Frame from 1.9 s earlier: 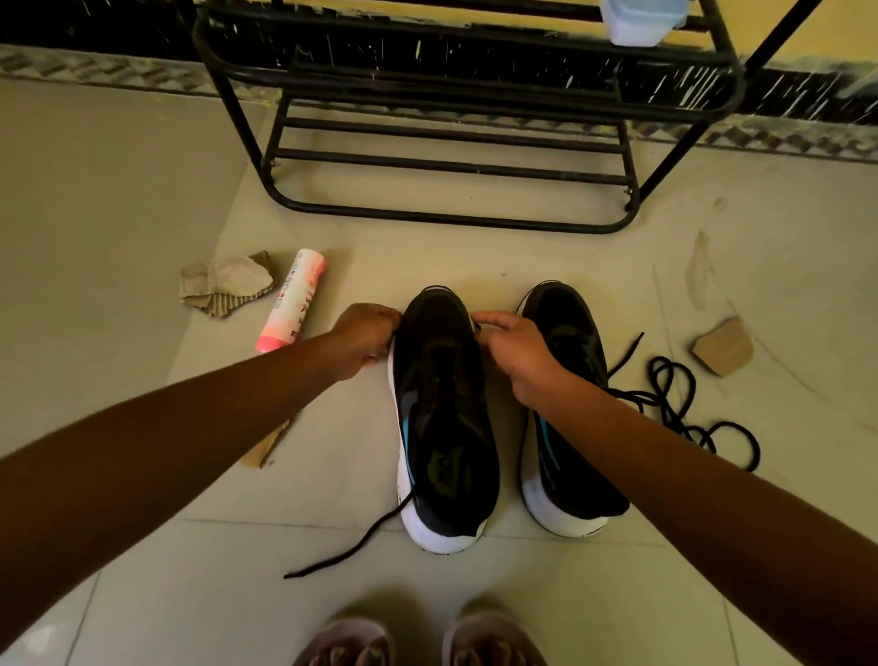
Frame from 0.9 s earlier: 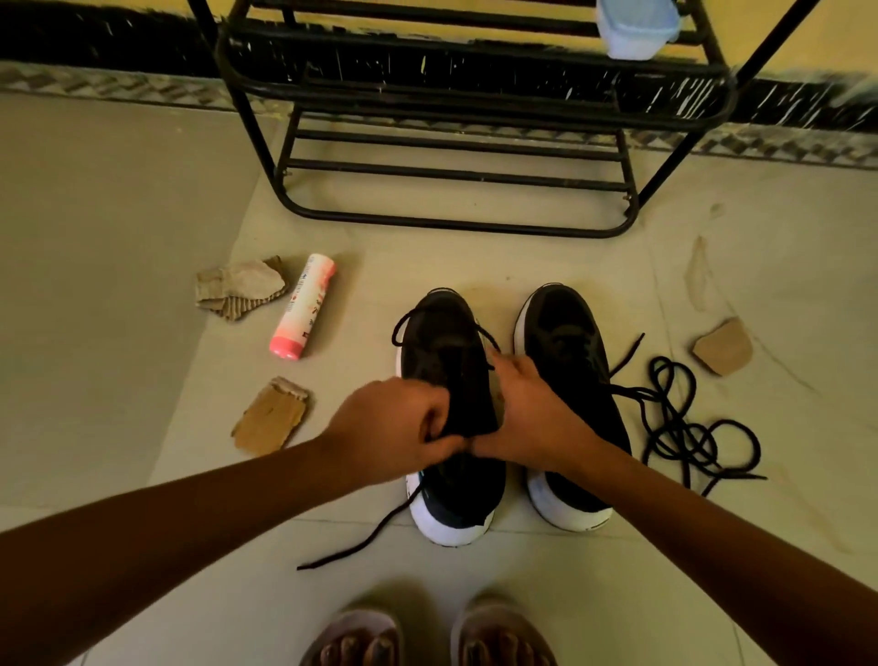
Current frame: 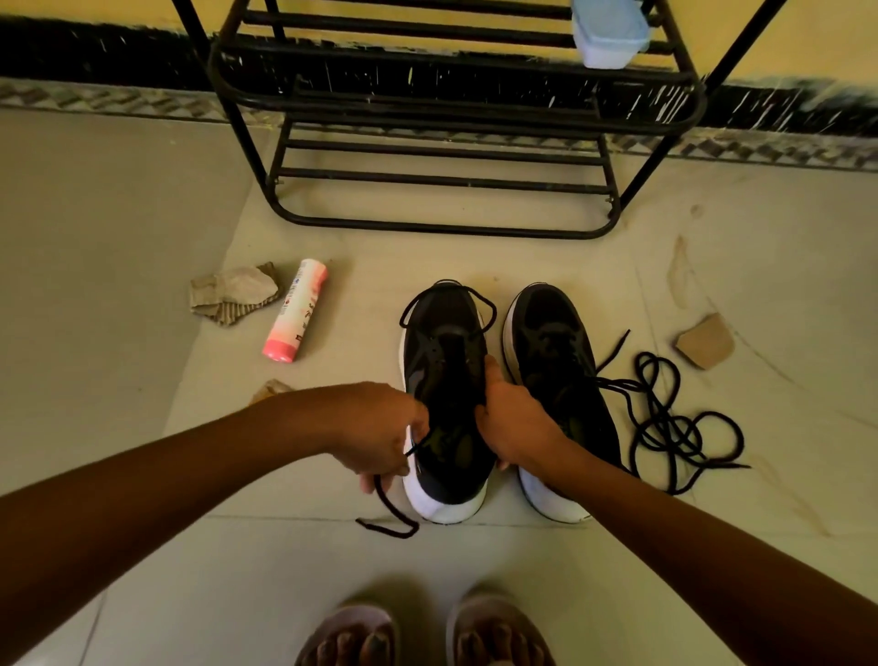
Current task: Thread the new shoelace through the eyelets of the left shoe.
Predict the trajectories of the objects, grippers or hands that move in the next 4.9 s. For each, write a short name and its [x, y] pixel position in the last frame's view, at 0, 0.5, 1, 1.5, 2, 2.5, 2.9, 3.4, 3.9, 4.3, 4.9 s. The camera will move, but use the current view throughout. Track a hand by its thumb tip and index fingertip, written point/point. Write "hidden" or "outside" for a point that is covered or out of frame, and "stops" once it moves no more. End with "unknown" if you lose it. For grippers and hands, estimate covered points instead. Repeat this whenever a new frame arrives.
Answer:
black shoelace: [409, 450] [422, 412] [441, 369] [438, 368] [444, 399] [446, 376] [463, 362] [468, 358] [461, 382] [407, 400] [432, 406]
left hand: [413, 463]/[419, 450] [425, 403]/[387, 410] [432, 371]/[419, 382] [425, 367]/[413, 375] [423, 361]/[419, 363] [435, 359]/[424, 328] [460, 355]/[447, 336] [461, 344]/[455, 342] [457, 370]/[451, 376] [425, 388]/[426, 392] [439, 386]/[420, 380]
right hand: [470, 393]/[477, 349] [467, 402]/[486, 361] [452, 365]/[450, 342] [442, 360]/[437, 357] [468, 452]/[465, 439] [456, 372]/[470, 339] [474, 370]/[470, 363] [480, 368]/[464, 369] [477, 366]/[471, 359] [473, 371]/[464, 367] [444, 424]/[447, 398]

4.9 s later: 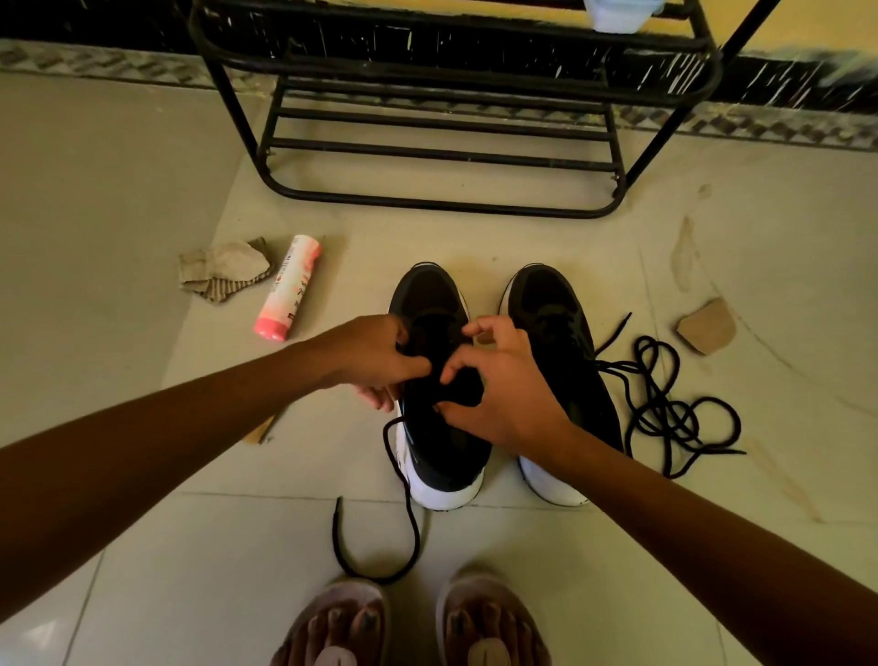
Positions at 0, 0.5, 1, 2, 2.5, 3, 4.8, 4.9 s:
black shoelace: [425, 387] [433, 403] [448, 393] [462, 150] outside outside hidden [369, 267]
left hand: [433, 367]/[414, 360] [408, 359]/[408, 352] [432, 369]/[410, 344] [398, 53]/[430, 68] outside outside unknown
right hand: [437, 405]/[441, 380] [433, 439]/[434, 441] [456, 391]/[446, 414] [572, 111]/[542, 82] outside outside [403, 380]/[462, 309] [400, 376]/[456, 310]

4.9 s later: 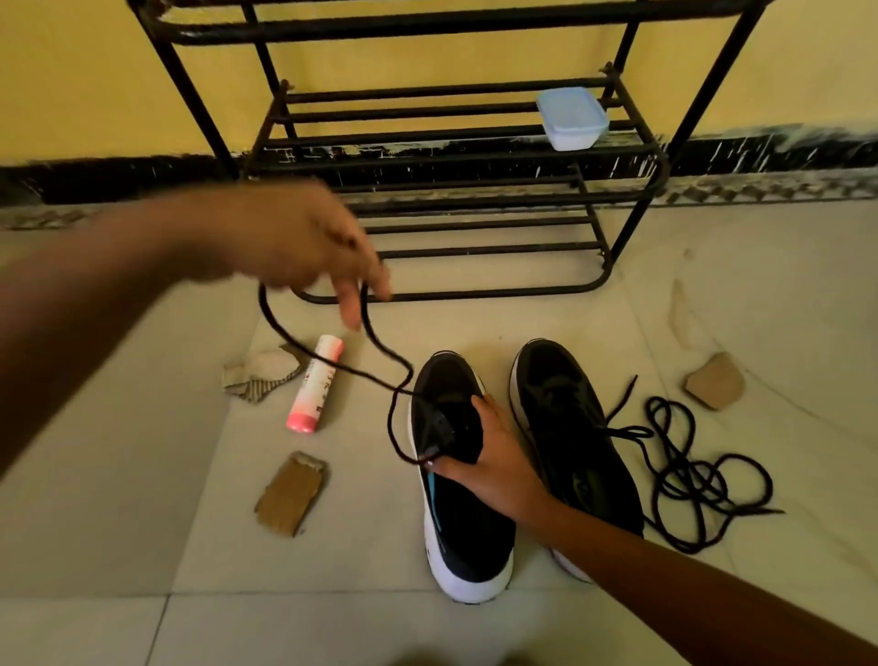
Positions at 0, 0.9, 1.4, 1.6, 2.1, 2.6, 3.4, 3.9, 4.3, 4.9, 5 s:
black shoelace: [381, 371] [363, 485] [360, 483] [362, 483] [368, 489] [366, 478] [408, 308] [433, 177] [469, 30] [468, 29] [466, 42]
left hand: [390, 263]/[376, 284] [463, 399]/[455, 387] [459, 393]/[450, 394] [459, 416]/[438, 399] [451, 421]/[436, 424] [440, 376]/[428, 406] [348, 150]/[368, 202] [363, 91]/[415, 47] outside outside outside
right hand: [420, 459]/[467, 390] [463, 431]/[479, 394] [464, 432]/[480, 396] [464, 432]/[476, 396] [464, 432]/[482, 398] [461, 430]/[471, 398] [398, 461]/[381, 450] [521, 130]/[478, 121] outside outside outside

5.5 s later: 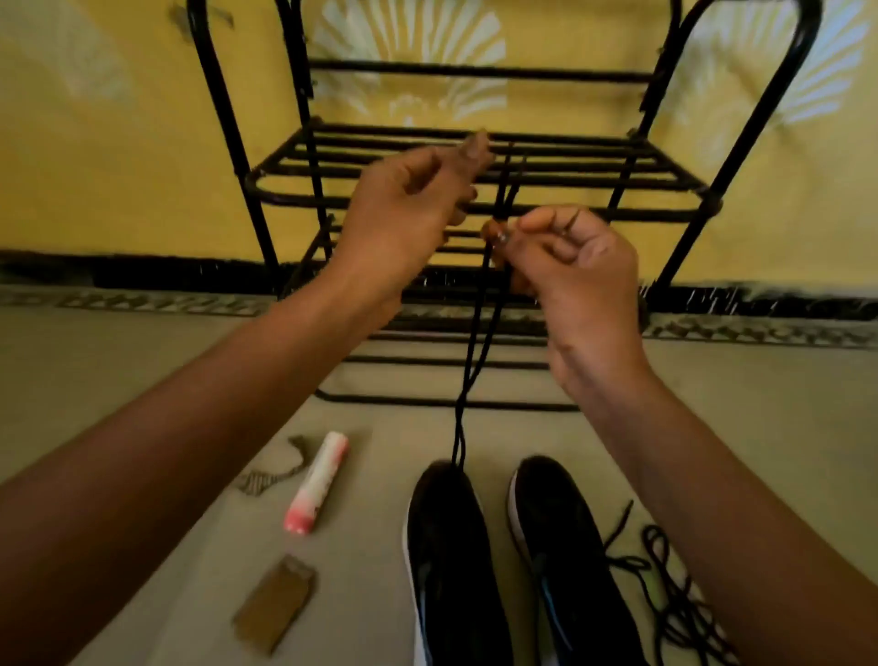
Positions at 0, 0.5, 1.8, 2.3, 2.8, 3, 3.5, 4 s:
black sneaker with white sole: [454, 574] [454, 574] [454, 574] [454, 574] [454, 574] [454, 574] [456, 592] [436, 622]
black shoelace: [483, 309] [545, 371] [532, 433] [520, 403] [509, 373] [504, 361] [418, 509] [458, 514]
left hand: [472, 131]/[494, 154] [438, 504]/[435, 498] [457, 495]/[457, 481] unknown
right hand: [493, 231]/[513, 219] [582, 254]/[592, 258] [526, 359]/[536, 358] unknown

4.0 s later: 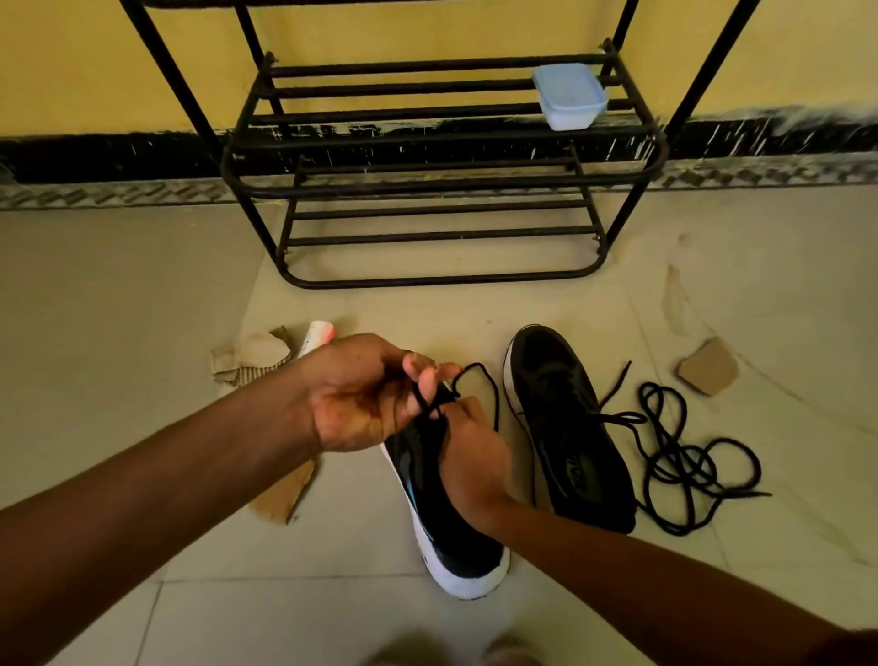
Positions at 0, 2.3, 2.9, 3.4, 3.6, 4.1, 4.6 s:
black sneaker with white sole: [436, 483] [440, 464] [440, 464] [440, 464] [440, 464] hidden hidden
black shoelace: [450, 387] hidden outside [411, 48] [424, 75] hidden hidden

